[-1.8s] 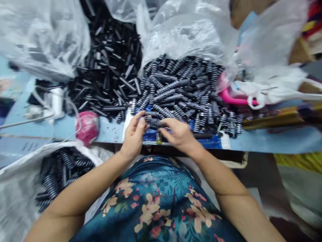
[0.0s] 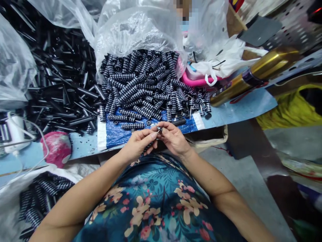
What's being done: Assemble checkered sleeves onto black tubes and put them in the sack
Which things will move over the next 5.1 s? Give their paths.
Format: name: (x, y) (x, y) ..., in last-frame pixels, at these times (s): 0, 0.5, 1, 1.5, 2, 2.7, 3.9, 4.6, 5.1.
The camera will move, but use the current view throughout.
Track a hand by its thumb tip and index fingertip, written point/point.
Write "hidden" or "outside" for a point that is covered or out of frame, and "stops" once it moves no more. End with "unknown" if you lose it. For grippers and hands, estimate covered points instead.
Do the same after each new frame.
small hammer with yellow tip: (174, 124) (174, 124) (174, 124) (174, 124) (174, 124) (174, 124) (174, 124) (174, 124) (167, 130)
checkered sleeve: (152, 140) (145, 134) (136, 145) (127, 145) (124, 147) (126, 147) hidden (115, 147) (101, 143)
black plastic tube: hidden hidden hidden hidden hidden hidden (96, 144) (108, 133) (106, 134)
small black end cap with pin: hidden (209, 116) (143, 129) (129, 135) (127, 135) hidden hidden hidden hidden
left hand: (158, 134)/(157, 140) (151, 123)/(151, 123) (140, 134)/(142, 140) (123, 135)/(129, 144) (118, 136)/(128, 144) (119, 135)/(126, 146) (95, 139)/(102, 142) (107, 138)/(115, 137) (111, 139)/(112, 134)
right hand: (161, 131)/(156, 127) (210, 117)/(210, 115) (143, 129)/(142, 127) (131, 135)/(131, 132) (129, 136)/(129, 132) (129, 145)/(126, 137) unknown

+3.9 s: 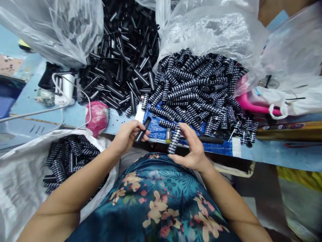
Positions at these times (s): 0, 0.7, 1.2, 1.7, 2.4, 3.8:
small hammer with yellow tip: (200, 139) (200, 139) (191, 139) (179, 130) (187, 143) (201, 142)
checkered sleeve: hidden (159, 140) (140, 128) (141, 126) (114, 146) hidden
black plastic tube: (143, 129) (163, 126) (149, 122) (149, 122) (125, 144) hidden
checkered sleeve: (168, 124) (168, 124) (168, 124) (168, 124) (168, 124) (180, 135)
left hand: (145, 124)/(145, 129) (164, 131)/(164, 130) (154, 129)/(153, 124) (151, 129)/(147, 126) (124, 150)/(122, 146) (164, 124)/(158, 127)

